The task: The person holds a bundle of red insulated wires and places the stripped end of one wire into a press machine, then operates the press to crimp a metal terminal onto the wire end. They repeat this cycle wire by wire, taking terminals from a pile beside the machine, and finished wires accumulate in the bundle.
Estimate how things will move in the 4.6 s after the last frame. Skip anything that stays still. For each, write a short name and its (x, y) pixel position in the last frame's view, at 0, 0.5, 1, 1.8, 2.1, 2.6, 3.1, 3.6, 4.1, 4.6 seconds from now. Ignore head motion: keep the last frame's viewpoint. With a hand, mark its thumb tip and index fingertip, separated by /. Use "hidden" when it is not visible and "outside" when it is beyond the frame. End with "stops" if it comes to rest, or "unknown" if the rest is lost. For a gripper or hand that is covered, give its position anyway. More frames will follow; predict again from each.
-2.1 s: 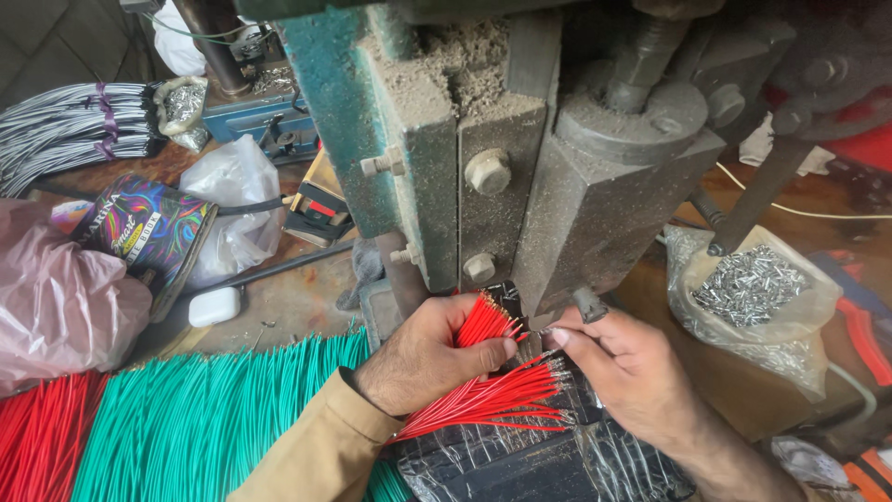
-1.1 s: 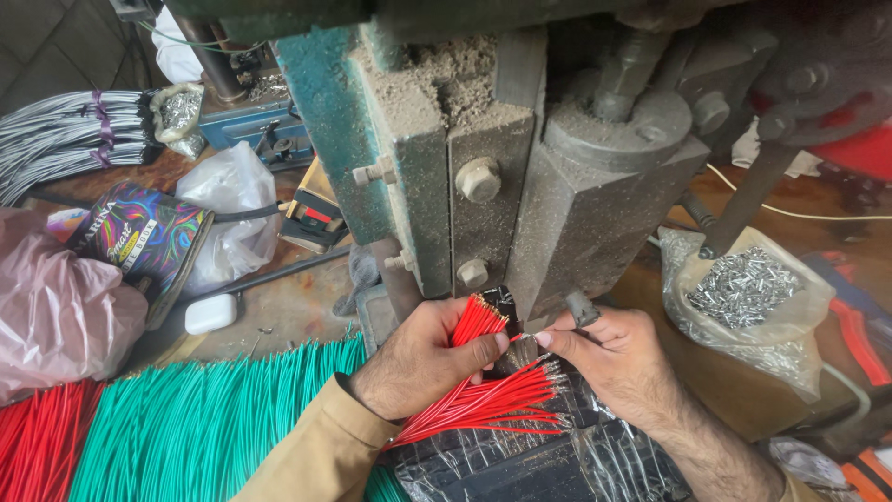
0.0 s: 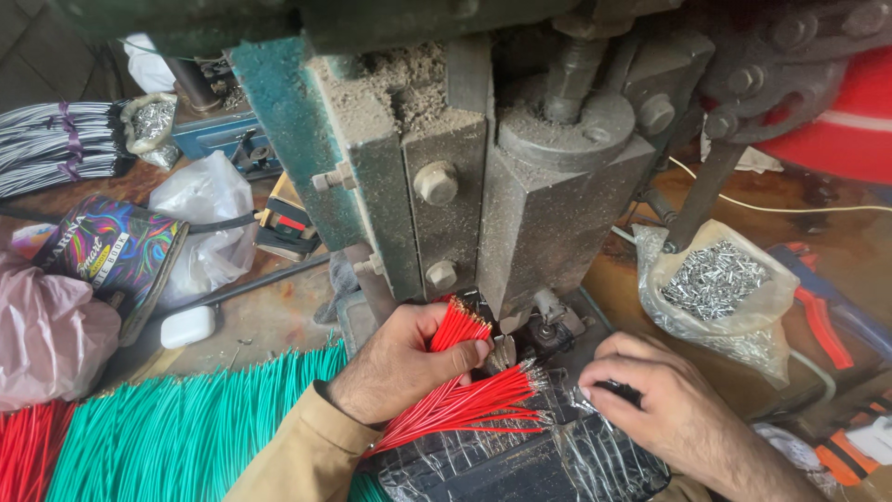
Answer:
small metal terminal: (581, 392) (569, 333) (513, 336) hidden hidden hidden hidden hidden hidden hidden
small metal terminal: hidden hidden hidden hidden (579, 367) (520, 333) (519, 338) hidden hidden hidden
small metal terminal: hidden hidden hidden hidden hidden hidden hidden hidden (537, 351) (523, 329)
right hand: (594, 397)/(592, 380) (585, 340)/(576, 337) (529, 336)/(524, 337) (587, 375)/(577, 358) (591, 374)/(592, 362) (538, 338)/(529, 330) (533, 337)/(529, 340) (577, 396)/(575, 376) (567, 372)/(558, 352) (556, 342)/(541, 335)

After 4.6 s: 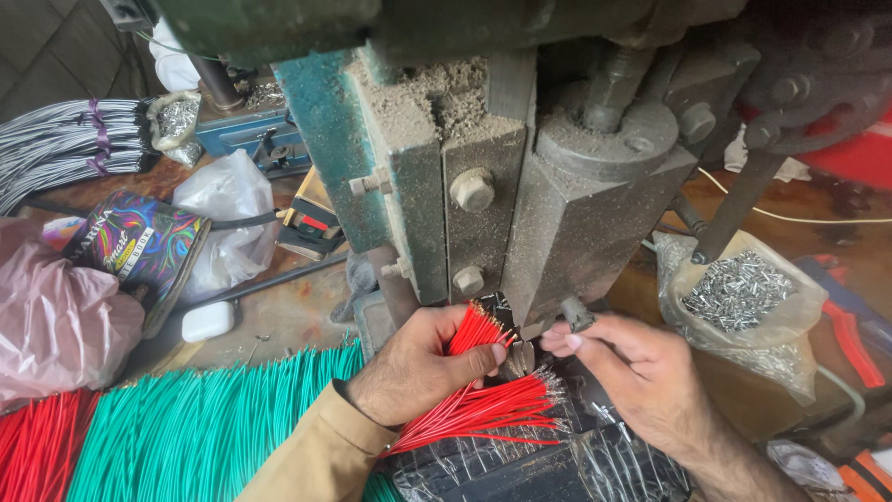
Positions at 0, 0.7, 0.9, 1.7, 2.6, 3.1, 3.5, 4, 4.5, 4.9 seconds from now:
small metal terminal: hidden hidden hidden hidden hidden hidden hidden (577, 340) (526, 342) (521, 342)
right hand: (572, 349)/(556, 341) (547, 344)/(541, 345) (547, 353)/(538, 347) (631, 392)/(622, 373) (554, 342)/(547, 338) (542, 347)/(537, 347) (616, 395)/(600, 376) (592, 349)/(577, 342) (549, 344)/(545, 344) (542, 347)/(542, 350)

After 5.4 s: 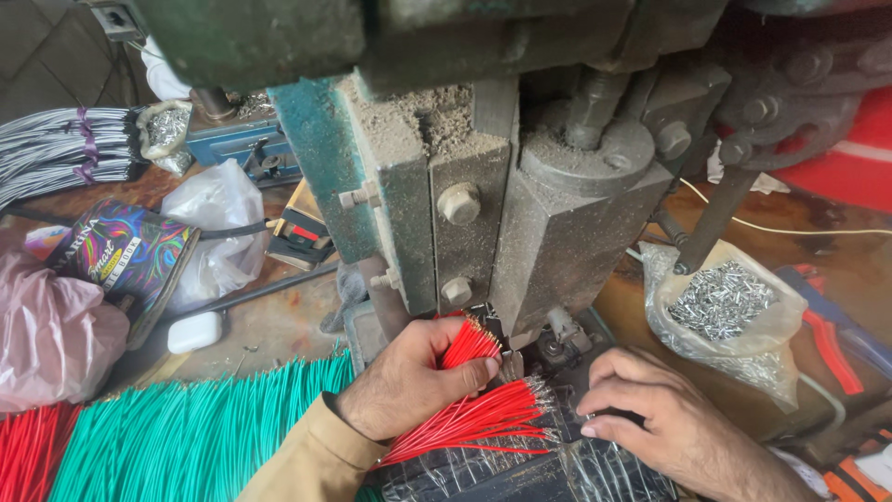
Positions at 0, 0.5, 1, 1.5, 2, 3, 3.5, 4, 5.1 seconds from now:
small metal terminal: (585, 420) (526, 349) (517, 353) hidden hidden hidden hidden hidden hidden
small metal terminal: hidden hidden hidden (595, 415) (526, 351) hidden hidden hidden hidden
small metal terminal: hidden hidden hidden hidden hidden (612, 434) (522, 351) (518, 351) hidden
right hand: (588, 431)/(588, 415) (545, 352)/(535, 343) (535, 356)/(546, 362) (600, 421)/(596, 403) (548, 355)/(537, 347) (623, 445)/(619, 428) (557, 356)/(542, 347) (536, 357)/(530, 353) (699, 314)/(692, 300)

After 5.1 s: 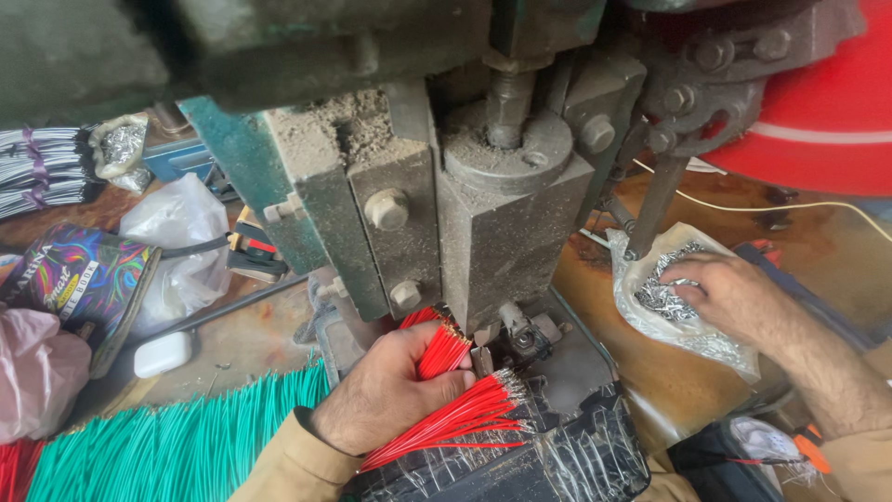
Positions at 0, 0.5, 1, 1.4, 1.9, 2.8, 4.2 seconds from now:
handful of metal terminals: (669, 283) (635, 342) (565, 405) stops
small metal terminal: hidden hidden hidden (516, 340) (496, 347) hidden hidden
small metal terminal: hidden hidden hidden hidden hidden (576, 383) (502, 351)
left hand: (469, 381)/(466, 370) (473, 369)/(466, 371) (472, 366)/(471, 372) (474, 363)/(465, 367) (470, 358)/(464, 367) (475, 366)/(465, 373) (469, 356)/(467, 364)
right hand: (670, 295)/(663, 282) (649, 342)/(626, 339) (613, 388)/(576, 366) (551, 344)/(539, 340) (514, 350)/(506, 345) (586, 386)/(577, 371) (514, 347)/(511, 348)

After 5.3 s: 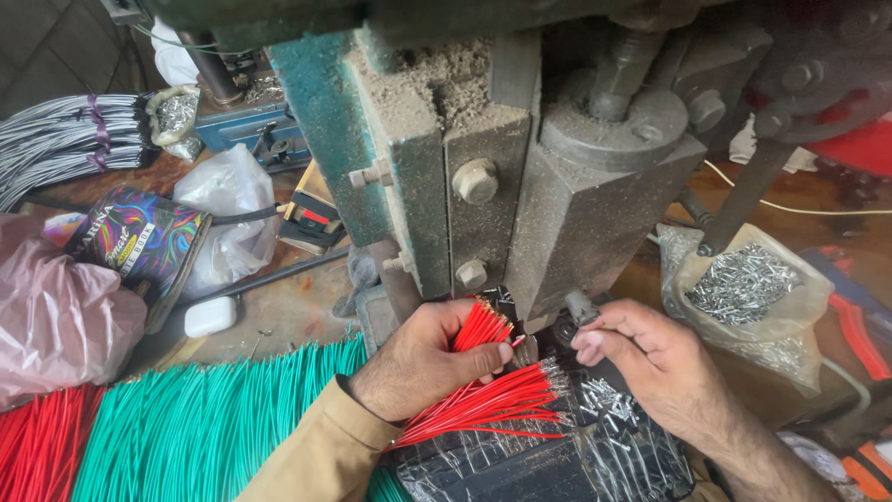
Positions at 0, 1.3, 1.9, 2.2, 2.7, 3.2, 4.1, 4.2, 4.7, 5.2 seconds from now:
small metal terminal: hidden hidden hidden hidden hidden hidden (594, 374) (601, 355) (545, 334) (532, 335)
right hand: (597, 336)/(584, 332) (605, 366)/(590, 349) (622, 349)/(620, 336) (613, 366)/(602, 341) (574, 335)/(559, 320) (553, 337)/(554, 348) (607, 374)/(602, 362) (610, 360)/(606, 349) (558, 339)/(551, 336) (550, 338)/(547, 339)

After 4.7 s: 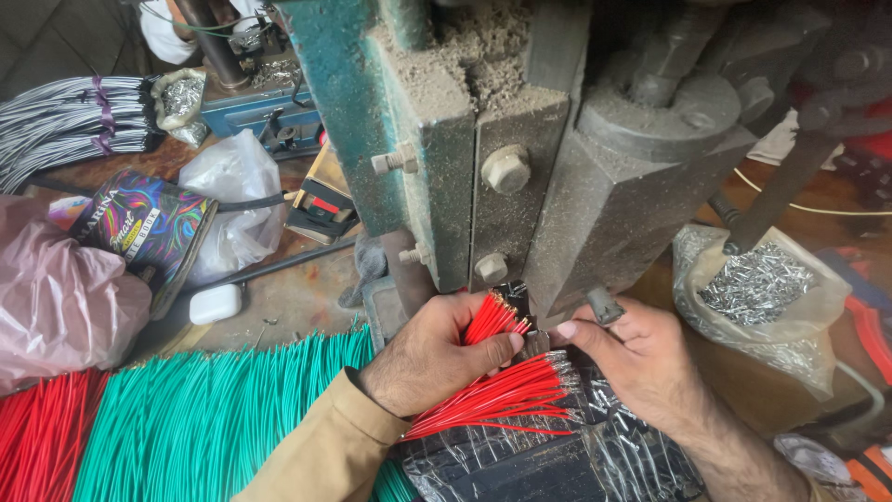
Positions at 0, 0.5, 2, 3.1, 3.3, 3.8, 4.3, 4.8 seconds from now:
small metal terminal: hidden hidden (606, 367) (541, 331) (541, 333) hidden hidden hidden
small metal terminal: hidden hidden hidden hidden hidden (590, 383) (543, 332) (544, 338)
right hand: (565, 334)/(558, 331) (557, 333)/(553, 334) (615, 375)/(612, 356) (558, 333)/(555, 337) (558, 335)/(554, 336) (610, 385)/(598, 374) (582, 337)/(568, 323) (561, 337)/(554, 332)

